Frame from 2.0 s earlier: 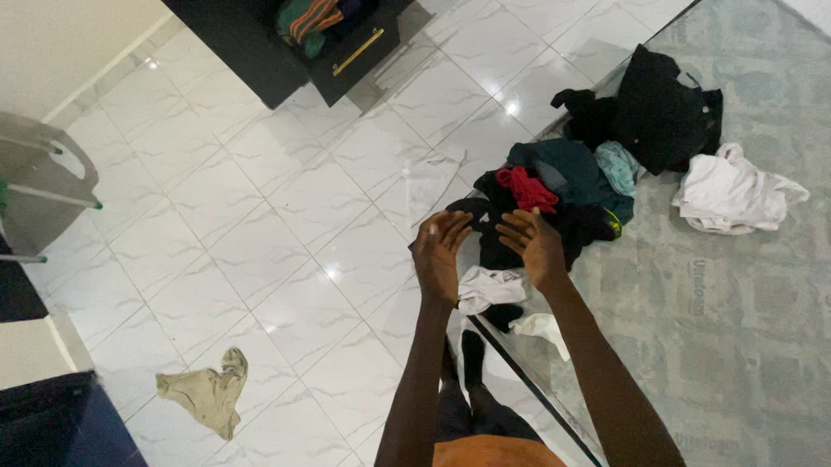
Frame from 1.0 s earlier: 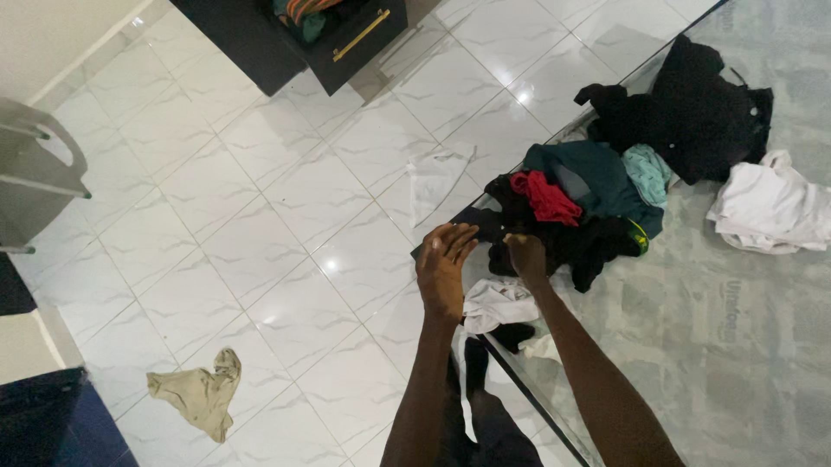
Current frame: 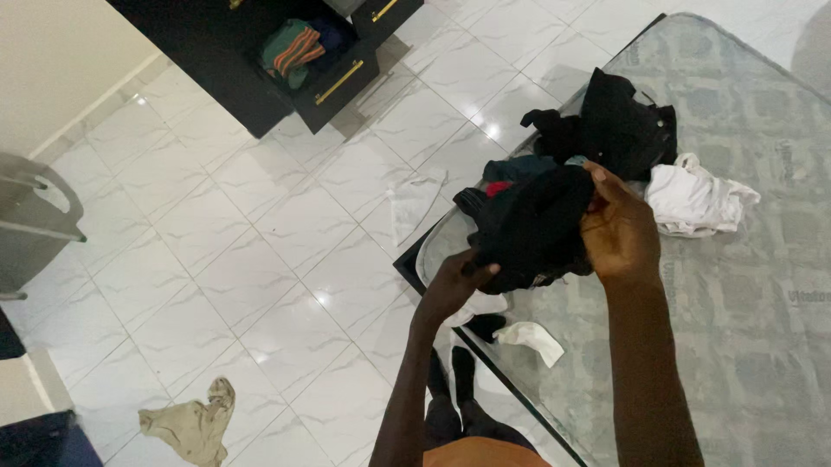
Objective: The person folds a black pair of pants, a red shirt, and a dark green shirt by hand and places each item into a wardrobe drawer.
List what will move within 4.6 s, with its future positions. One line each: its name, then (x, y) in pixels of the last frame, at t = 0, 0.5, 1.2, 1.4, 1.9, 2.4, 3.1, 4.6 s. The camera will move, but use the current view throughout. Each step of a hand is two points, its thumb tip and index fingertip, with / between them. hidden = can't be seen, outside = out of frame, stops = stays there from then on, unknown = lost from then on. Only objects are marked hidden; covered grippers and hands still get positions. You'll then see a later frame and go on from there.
black pants with white stripes: (532, 227) (490, 270) (563, 245) (583, 225) (604, 216) (563, 233) (527, 317) (534, 255)
left hand: (496, 269)/(492, 254) (513, 202)/(506, 207) (457, 223)/(466, 151) (440, 206)/(438, 160) (428, 203)/(438, 165) (397, 202)/(387, 168) (520, 229)/(548, 211) (502, 212)/(505, 182)
right hand: (601, 177)/(590, 168) (493, 281)/(516, 207) (704, 171)/(684, 128) outside/(794, 129) outside (728, 206)/(769, 138) (569, 264)/(572, 230) (665, 149)/(615, 125)

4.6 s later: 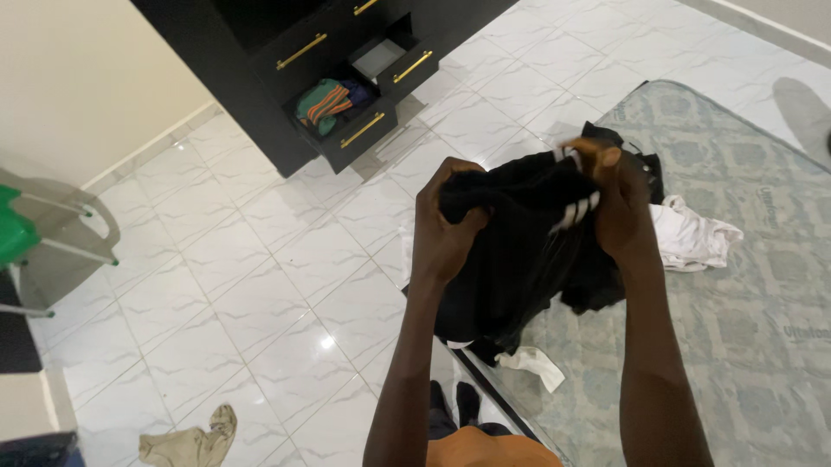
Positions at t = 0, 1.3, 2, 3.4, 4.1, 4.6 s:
black pants with white stripes: (513, 246) (511, 208) (506, 225) (522, 224) (472, 263) (475, 266)
left hand: (485, 212)/(486, 185) (460, 265)/(468, 270) (455, 270)/(484, 267) (411, 247)/(449, 232) (379, 247)/(419, 224) (404, 247)/(443, 233)
right hand: (605, 158)/(572, 147) (542, 158)/(542, 161) (558, 150)/(573, 174) (603, 110)/(594, 117) (571, 144)/(561, 142) (585, 224)/(545, 203)

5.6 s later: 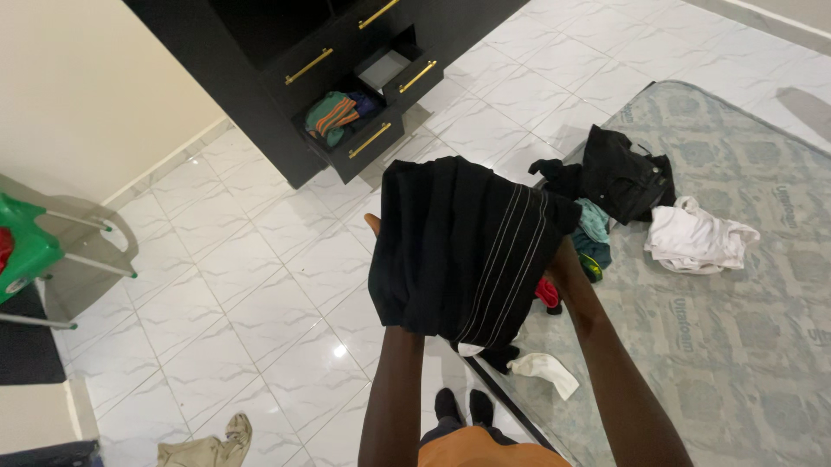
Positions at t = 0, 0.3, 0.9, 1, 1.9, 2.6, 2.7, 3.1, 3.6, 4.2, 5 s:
black pants with white stripes: (467, 250) (473, 242) (471, 246) (470, 244) (485, 244) (439, 257) (425, 258) (368, 245) (327, 225) (315, 176) (327, 96)
left hand: (387, 227)/(425, 207) (392, 222)/(429, 203) (392, 217)/(430, 206) (388, 213)/(428, 206) (400, 240)/(444, 232) (400, 269)/(397, 251) (389, 270)/(387, 250) (331, 255)/(334, 237) (290, 237)/(296, 221) (279, 185)/(285, 174) (295, 102)/(299, 100)
right hand: (528, 240)/(526, 233) (543, 225)/(527, 219) (497, 234)/(504, 205) (499, 232)/(504, 207) (503, 220)/(514, 210) (470, 257)/(474, 227) (457, 255)/(461, 227) (399, 240)/(403, 217) (354, 220)/(359, 200) (341, 167)/(345, 150) (350, 86)/(354, 71)

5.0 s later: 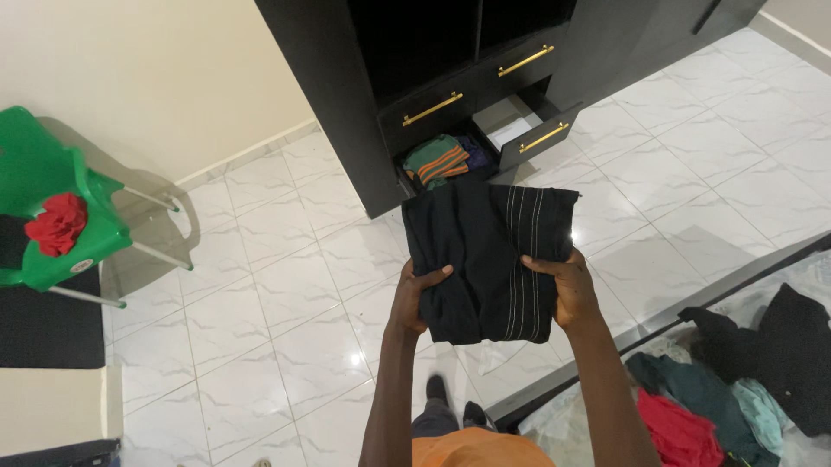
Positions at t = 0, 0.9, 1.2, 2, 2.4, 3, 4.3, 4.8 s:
black pants with white stripes: (488, 262) (467, 139) (464, 110) (498, 32) (490, 27) (469, 42) (459, 134) (459, 158)
left hand: (450, 269)/(447, 248) (436, 154)/(437, 144) (436, 129)/(437, 121) (470, 59)/(465, 58) (465, 54)/(458, 52) (450, 74)/(442, 76) (449, 153)/(439, 154) (451, 177)/(445, 177)
right hand: (525, 262)/(530, 235) (501, 151)/(506, 133) (498, 126)/(503, 110) (524, 48)/(526, 38) (515, 45)/(519, 35) (492, 55)/(491, 46) (476, 144)/(478, 141) (476, 165)/(475, 159)

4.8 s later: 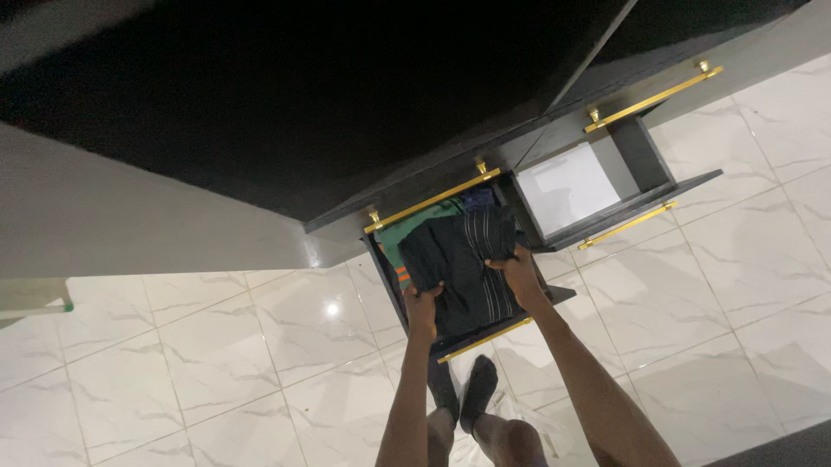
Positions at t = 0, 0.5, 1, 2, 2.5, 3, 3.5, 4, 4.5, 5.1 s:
black pants with white stripes: (461, 270) (449, 262) (453, 263) (444, 254) (455, 264) stops
black drawer with gold handle: (461, 279) (461, 279) (461, 279) (461, 279) (461, 279) (461, 279) (461, 279) (454, 265) (451, 251) (445, 250)
left hand: (442, 285)/(432, 273) (440, 273)/(428, 269) (440, 275)/(428, 266) (431, 271)/(404, 265) (439, 285)/(445, 280) (446, 300)/(466, 289) (444, 299)/(471, 285) (433, 294)/(466, 272) (416, 297)/(446, 275) (414, 295)/(444, 276)
right hand: (488, 265)/(489, 247) (477, 261)/(493, 240) (476, 266)/(485, 245) (470, 263)/(490, 244) (495, 279)/(488, 274) (503, 309)/(491, 306) (506, 309)/(489, 316) (508, 303)/(489, 308) (499, 284)/(482, 290) (491, 277)/(475, 274)

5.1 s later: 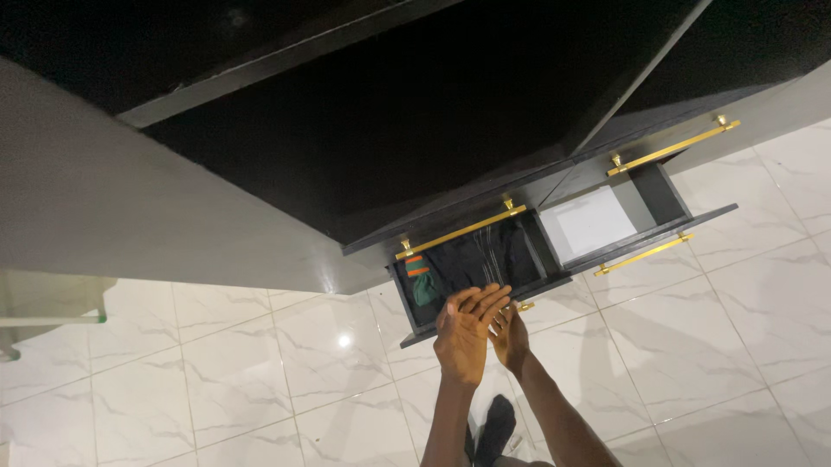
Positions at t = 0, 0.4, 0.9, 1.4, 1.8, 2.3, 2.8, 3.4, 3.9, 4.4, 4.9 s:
black drawer with gold handle: (474, 272) (471, 271) (470, 254) (457, 254) (452, 254) (464, 244) stops
black drawer with gold handle and white paper: (613, 223) (613, 223) (613, 223) (613, 223) (613, 223) (613, 223) (613, 223) (623, 227) (620, 229) (624, 229) (696, 205)
left hand: (449, 306)/(477, 291) (455, 304)/(481, 289) (449, 297)/(476, 281) (433, 289)/(460, 274) (433, 283)/(461, 267) (473, 276)/(501, 260) (524, 254)/(551, 245) (533, 247)/(562, 238) (521, 247)/(547, 235) (517, 250)/(544, 237) (573, 267)/(609, 261)
right hand: (516, 303)/(500, 301) (499, 287)/(500, 285) (495, 255)/(476, 267) (491, 242)/(468, 247) (506, 240)/(472, 242) (619, 256)/(564, 245) (646, 250)/(598, 242) (573, 263)/(569, 268) (569, 283)/(563, 278) (574, 288)/(570, 281) (746, 308)/(684, 288)

